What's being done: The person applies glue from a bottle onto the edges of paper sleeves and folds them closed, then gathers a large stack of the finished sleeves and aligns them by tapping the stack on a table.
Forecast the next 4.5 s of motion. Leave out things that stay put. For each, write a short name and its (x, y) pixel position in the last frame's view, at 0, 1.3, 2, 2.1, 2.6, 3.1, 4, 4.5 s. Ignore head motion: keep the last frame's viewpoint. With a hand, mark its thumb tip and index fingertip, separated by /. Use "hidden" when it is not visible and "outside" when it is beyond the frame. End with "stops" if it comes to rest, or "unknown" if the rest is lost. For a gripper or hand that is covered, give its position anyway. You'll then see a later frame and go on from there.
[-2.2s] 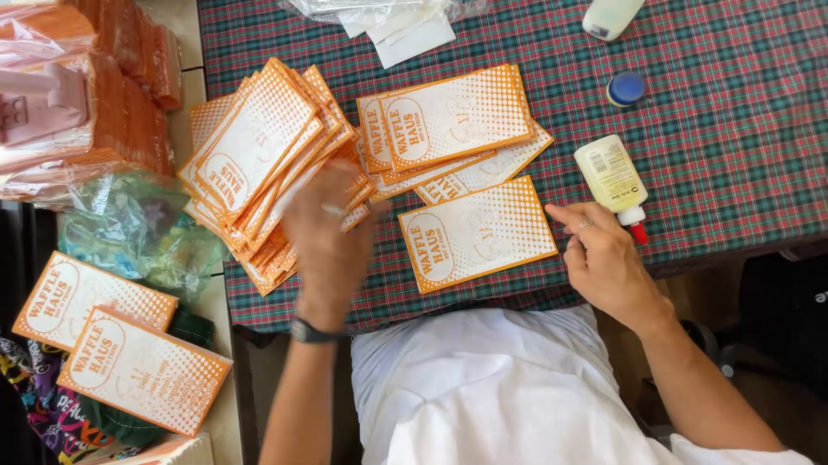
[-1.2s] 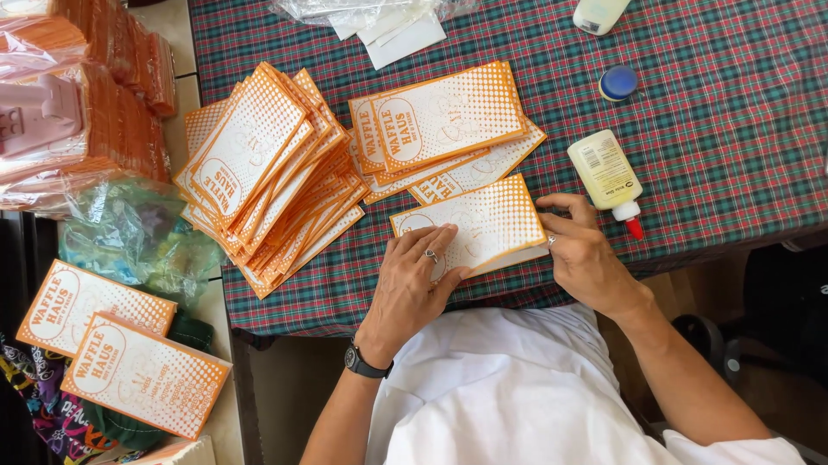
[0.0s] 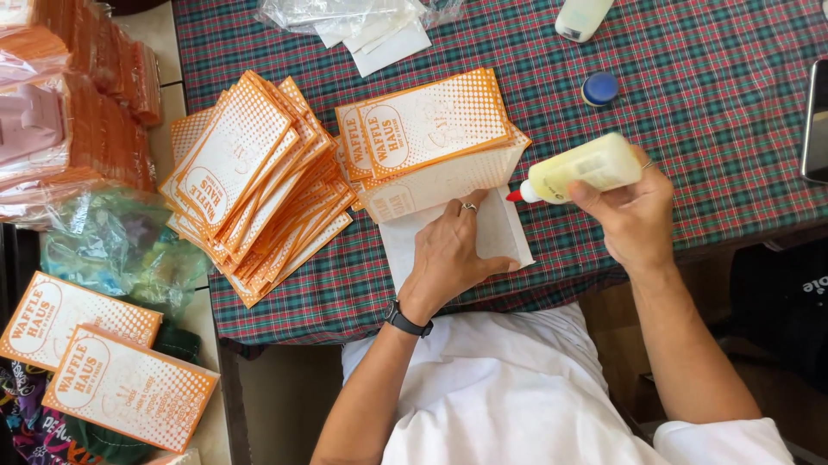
yellow glue bottle with red nozzle: (582, 171) (612, 230) (492, 270) (467, 277) (593, 194) (598, 196) stops
orange and white paper sleeve: (450, 220) (452, 226) (451, 230) (448, 228) (443, 219) (456, 242) stops
left hand: (517, 269)/(481, 185) (501, 261)/(480, 195) (477, 216)/(471, 233) (473, 205)/(472, 233) (490, 265)/(493, 249) (411, 344)/(399, 342) (421, 294)/(426, 285) (421, 292)/(425, 286)
right hand: (573, 188)/(590, 155) (603, 248)/(624, 221) (487, 282)/(502, 263) (461, 290)/(473, 269) (600, 203)/(628, 160) (607, 176)/(617, 157) (522, 263)/(516, 263) (520, 256)/(514, 255)

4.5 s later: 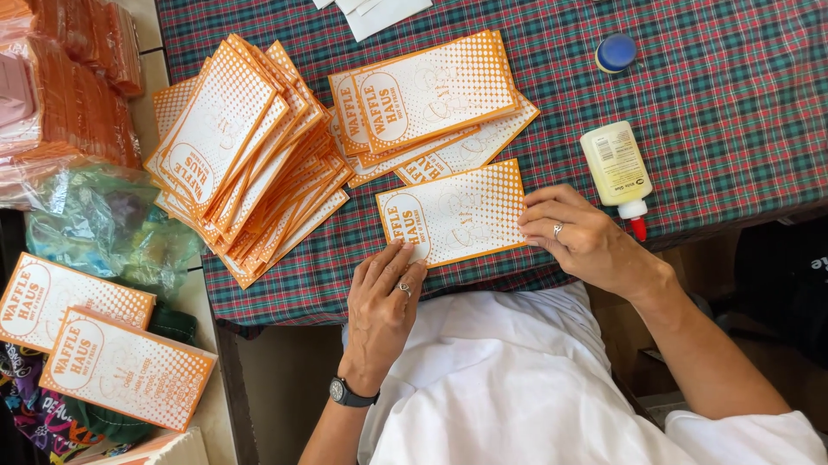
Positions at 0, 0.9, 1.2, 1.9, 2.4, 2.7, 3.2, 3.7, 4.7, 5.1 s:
yellow glue bottle with red nozzle: (617, 168) (617, 168) (617, 168) (617, 168) (617, 168) (617, 168) (617, 168) (617, 168) (617, 168) (635, 149)
orange and white paper sleeve: (453, 214) (449, 220) (452, 218) (448, 262) (214, 118) (206, 126) stops
orange and white paper sleeve: (435, 92) (435, 92) (435, 92) (431, 99) (463, 220) (466, 220) (468, 213) (462, 217) (456, 211) (452, 199)
left hand: (421, 270)/(425, 263) (509, 219)/(487, 174) (378, 228)/(374, 190) (443, 282)/(471, 240) (275, 140)/(233, 115) (480, 281)/(458, 212) (456, 255)/(444, 208) (428, 234)/(435, 204) (494, 221)/(498, 191) (508, 212)/(483, 165)
right hand: (525, 232)/(519, 230) (527, 242)/(502, 170) (527, 242)/(503, 168) (494, 125)/(452, 111) (554, 241)/(512, 210) (578, 233)/(533, 189) (559, 229)/(544, 210) (547, 218)/(495, 198) (604, 180)/(665, 121) (625, 163)/(649, 134)

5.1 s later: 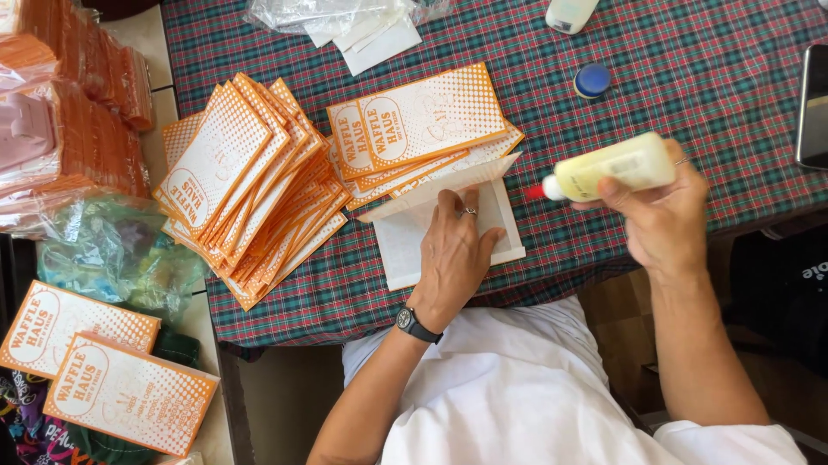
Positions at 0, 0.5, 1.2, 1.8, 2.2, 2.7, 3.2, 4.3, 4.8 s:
yellow glue bottle with red nozzle: (611, 169) (565, 189) (585, 236) (582, 237) (477, 266) (546, 219) (591, 177) stops
orange and white paper sleeve: (445, 220) (444, 219) (445, 216) (444, 220) (432, 202) (429, 203) (451, 237) (446, 233) (442, 236)
left hand: (499, 231)/(473, 187) (505, 267)/(470, 190) (510, 287)/(475, 191) (494, 263)/(477, 198) (467, 215)/(461, 234) (476, 226)/(476, 230) (481, 320)/(478, 312) (412, 290)/(418, 279) (415, 293)/(414, 280)
right hand: (602, 182)/(623, 155) (550, 201)/(581, 180) (576, 253)/(595, 227) (572, 250)/(598, 229) (464, 278)/(479, 255) (542, 232)/(567, 186) (598, 170)/(614, 143) (518, 253)/(509, 257) (511, 250)/(506, 252)

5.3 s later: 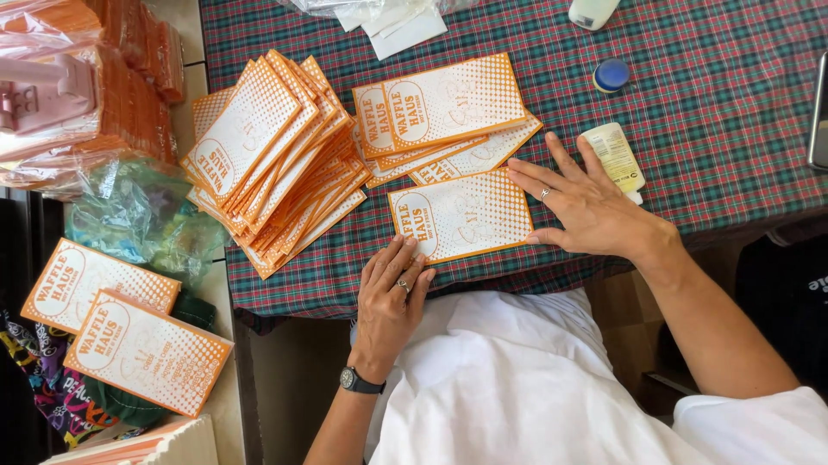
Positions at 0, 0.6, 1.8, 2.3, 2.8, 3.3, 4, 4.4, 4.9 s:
orange and white paper sleeve: (462, 216) (456, 218) (317, 189) (253, 126) stops
orange and white paper sleeve: (453, 101) (453, 101) (477, 199) (485, 226) (481, 225) (480, 224) (478, 208) (474, 204) (469, 208)
left hand: (434, 272)/(426, 256) (453, 219)/(451, 178) (262, 220)/(283, 175) (463, 251)/(448, 202) (475, 253)/(468, 236) (546, 328)/(537, 313) (502, 245)/(524, 217) (503, 222)/(510, 220) (520, 218)/(520, 200)
right hand: (526, 241)/(508, 175) (525, 242)/(504, 171) (537, 222)/(492, 202) (582, 242)/(540, 200) (571, 244)/(549, 225) (565, 246)/(546, 216) (552, 243)/(546, 203) (553, 217)/(553, 179) (538, 246)/(533, 247)

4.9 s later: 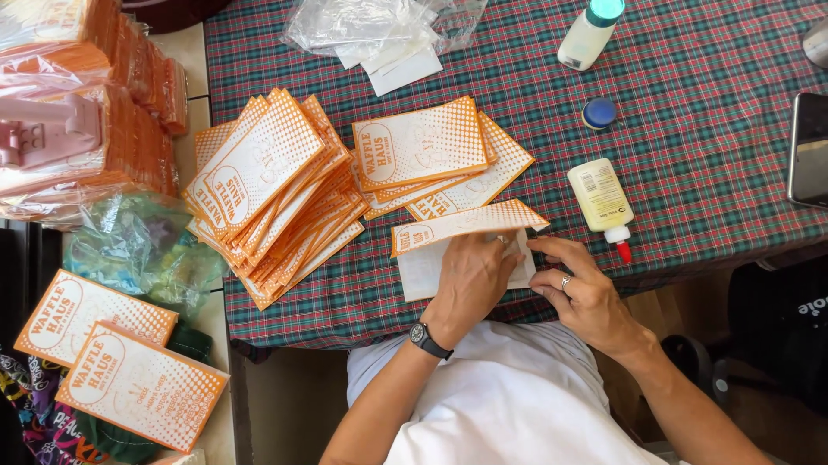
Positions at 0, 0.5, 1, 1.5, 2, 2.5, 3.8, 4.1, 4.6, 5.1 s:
yellow glue bottle with red nozzle: (602, 199) (602, 199) (600, 197) (587, 207) (580, 215) (583, 237) (482, 280) (464, 276) (609, 195) (610, 195)
orange and white paper sleeve: (466, 245) (467, 244) (464, 237) (456, 214) (454, 214) (453, 215) (449, 213) (449, 214) (454, 213) (462, 241)
left hand: (516, 253)/(516, 235) (521, 284)/(521, 226) (525, 254)/(517, 213) (523, 278)/(507, 206) (515, 304)/(499, 211) (513, 306)/(497, 210) (478, 237)/(491, 227) (476, 228)/(484, 238) (466, 178)/(441, 126) (477, 209)/(476, 209)
right hand: (533, 281)/(528, 283) (535, 266)/(530, 251) (598, 216)/(638, 171) (572, 223)/(599, 196) (562, 226)/(589, 209) (567, 249)/(590, 233) (464, 294)/(476, 273) (456, 296)/(469, 267) (613, 191)/(656, 157) (500, 282)/(495, 260)

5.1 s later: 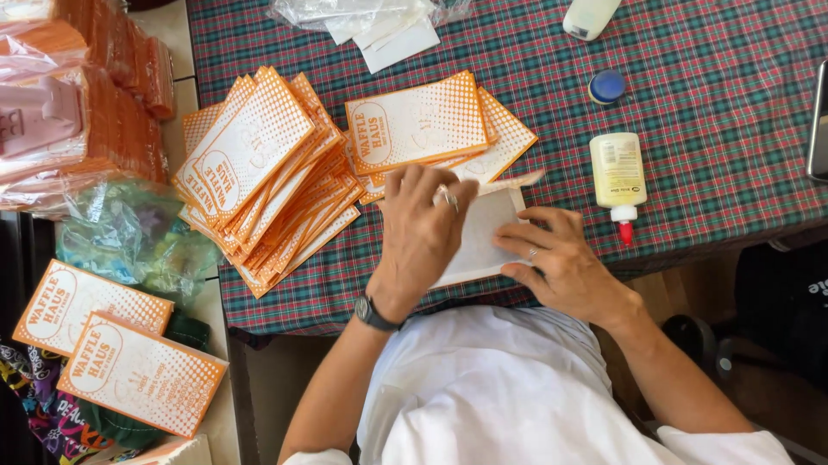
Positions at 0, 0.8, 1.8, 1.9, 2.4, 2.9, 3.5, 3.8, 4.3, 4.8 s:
orange and white paper sleeve: (461, 226) (461, 235) (458, 237) (458, 237) (459, 236) (459, 238) (456, 238) (454, 237) (454, 256) (237, 132)
orange and white paper sleeve: (415, 123) (415, 123) (415, 123) (415, 123) (415, 123) (415, 123) (415, 123) (415, 123) (408, 126) (450, 235)
left hand: (475, 192)/(474, 192) (464, 278)/(478, 267) (433, 280)/(442, 275) (433, 279)/(442, 275) (431, 283)/(444, 275) (437, 289)/(430, 282) (468, 222)/(472, 199) (403, 226)/(386, 208) (453, 298)/(474, 246) (277, 150)/(252, 123)
right hand: (500, 268)/(496, 245) (528, 265)/(519, 267) (520, 268)/(518, 270) (520, 268)/(517, 270) (524, 262)/(517, 252) (518, 272)/(507, 200) (520, 269)/(506, 197) (523, 270)/(507, 194) (472, 162)/(446, 133) (528, 264)/(496, 249)

